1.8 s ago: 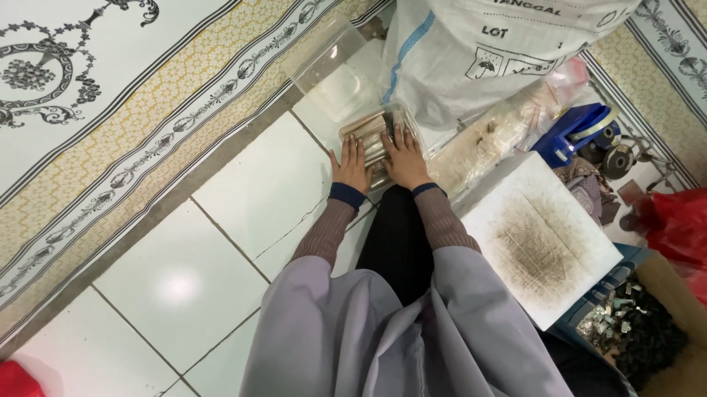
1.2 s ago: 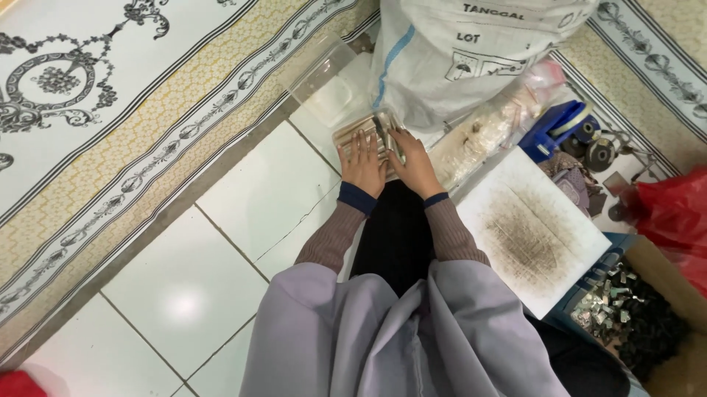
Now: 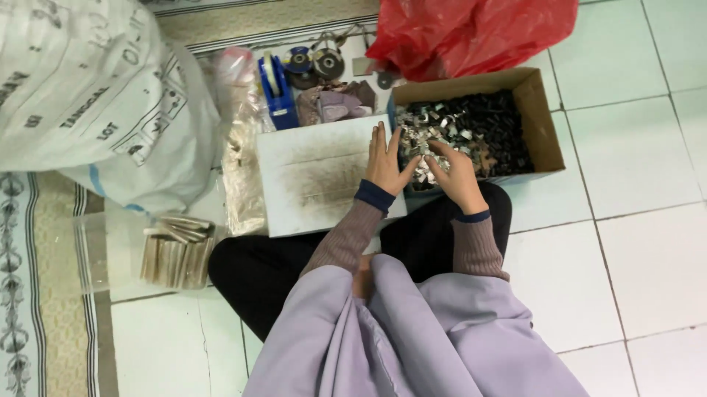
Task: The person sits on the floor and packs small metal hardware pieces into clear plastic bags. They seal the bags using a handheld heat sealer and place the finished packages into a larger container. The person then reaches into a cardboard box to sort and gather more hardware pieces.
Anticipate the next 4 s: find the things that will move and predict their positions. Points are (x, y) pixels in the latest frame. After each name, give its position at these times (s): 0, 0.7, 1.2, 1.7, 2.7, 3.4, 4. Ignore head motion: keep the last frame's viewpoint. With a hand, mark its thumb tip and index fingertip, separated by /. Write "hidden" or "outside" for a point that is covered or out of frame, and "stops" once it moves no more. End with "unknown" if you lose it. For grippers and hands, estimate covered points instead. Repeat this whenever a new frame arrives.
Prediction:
small black cylindrical piece: hidden hidden hidden hidden hidden (362, 148) (340, 186)
small gray cylindrical piece: hidden hidden hidden hidden hidden (491, 134) (350, 181)
left hand: (422, 157)/(398, 127) (443, 155)/(441, 142) (447, 140)/(443, 128) (447, 144)/(445, 135) (447, 137)/(448, 133) (368, 148)/(359, 140) (347, 183)/(339, 176)
right hand: (425, 156)/(428, 142) (480, 145)/(485, 144) (498, 164)/(500, 160) (491, 156)/(489, 158) (476, 150)/(482, 146) (490, 131)/(491, 126) (352, 184)/(346, 176)

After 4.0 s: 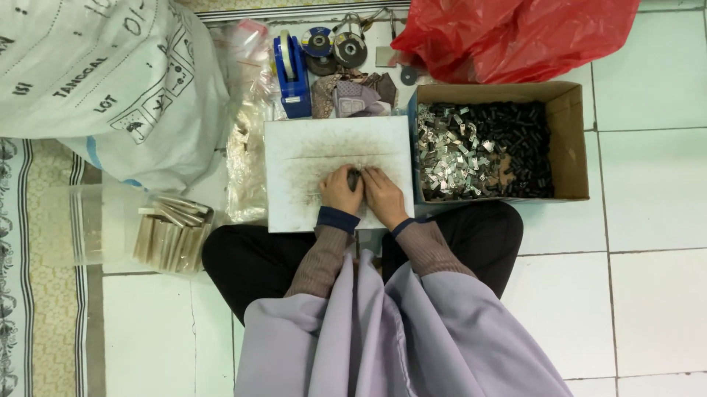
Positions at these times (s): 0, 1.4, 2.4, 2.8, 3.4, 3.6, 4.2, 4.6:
small black cylindrical piece: hidden hidden (459, 133) (441, 158) (345, 187) (346, 184) (352, 177) (352, 177)
small gray cylindrical piece: hidden hidden (487, 152) (533, 154) (375, 187) (373, 186) (366, 182) (366, 182)
left hand: (361, 177)/(353, 168) (430, 136)/(431, 131) (462, 135)/(461, 129) (454, 156)/(454, 147) (354, 185)/(346, 179) (356, 187)/(344, 172) (451, 153)/(454, 142) (430, 147)/(430, 141)
right hand: (366, 179)/(361, 170) (500, 160)/(501, 155) (483, 156)/(489, 153) (529, 142)/(532, 144) (366, 193)/(370, 186) (369, 190)/(376, 186) (516, 149)/(521, 147) (495, 156)/(495, 154)

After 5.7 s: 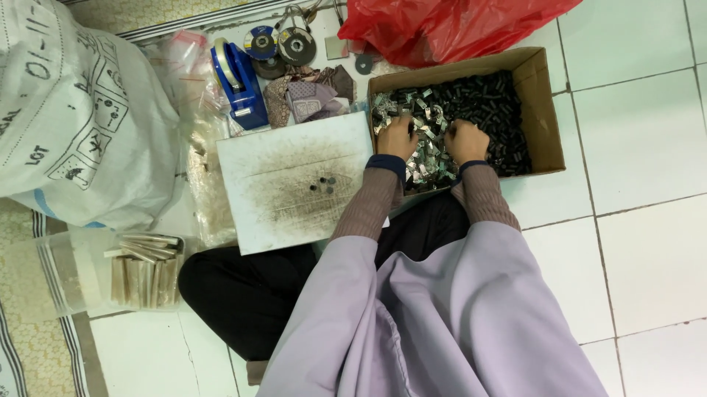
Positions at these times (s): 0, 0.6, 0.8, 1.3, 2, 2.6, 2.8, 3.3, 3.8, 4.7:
small black cylindrical piece: (411, 128) (319, 207) (298, 205) (305, 192) stops
small gray cylindrical piece: (452, 129) (367, 183) (336, 198) (328, 190) stops
left hand: (413, 133)/(411, 123) (327, 204)/(319, 195) (307, 200)/(298, 193) (306, 209)/(284, 194) (401, 137)/(400, 125) (390, 129)/(390, 122) (392, 130)/(392, 121) (393, 117)/(392, 92) (403, 119)/(394, 109) (431, 124)/(430, 117)
right hand: (449, 135)/(452, 131) (364, 186)/(365, 181) (331, 201)/(333, 196) (359, 179)/(360, 171) (457, 138)/(454, 134) (462, 134)/(458, 137) (461, 134)/(460, 134) (453, 132)/(462, 135) (455, 130)/(464, 127) (460, 127)/(461, 121)

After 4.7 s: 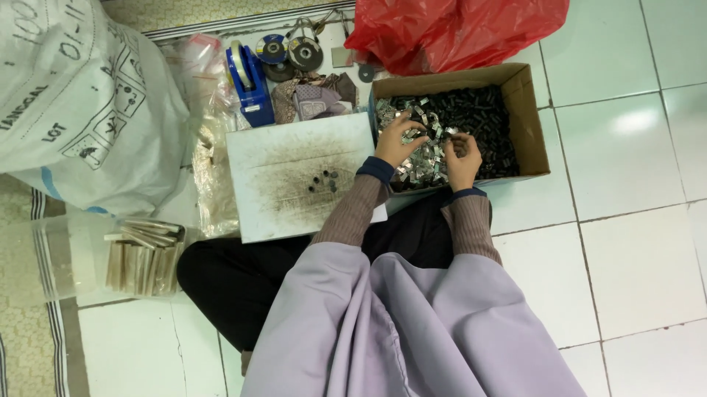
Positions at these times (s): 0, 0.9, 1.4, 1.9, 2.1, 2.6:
small black cylindrical piece: (423, 133) (292, 175) stops
small gray cylindrical piece: (456, 141) (337, 169) (335, 172) stops
left hand: (427, 135)/(425, 129) (298, 176)/(291, 164) (342, 156)/(337, 139) (398, 136)/(399, 124) (393, 140)/(396, 128) (393, 138)/(394, 135)
right hand: (453, 140)/(454, 135) (333, 178)/(330, 162) (451, 142)/(454, 134) (448, 147)/(450, 143) stops

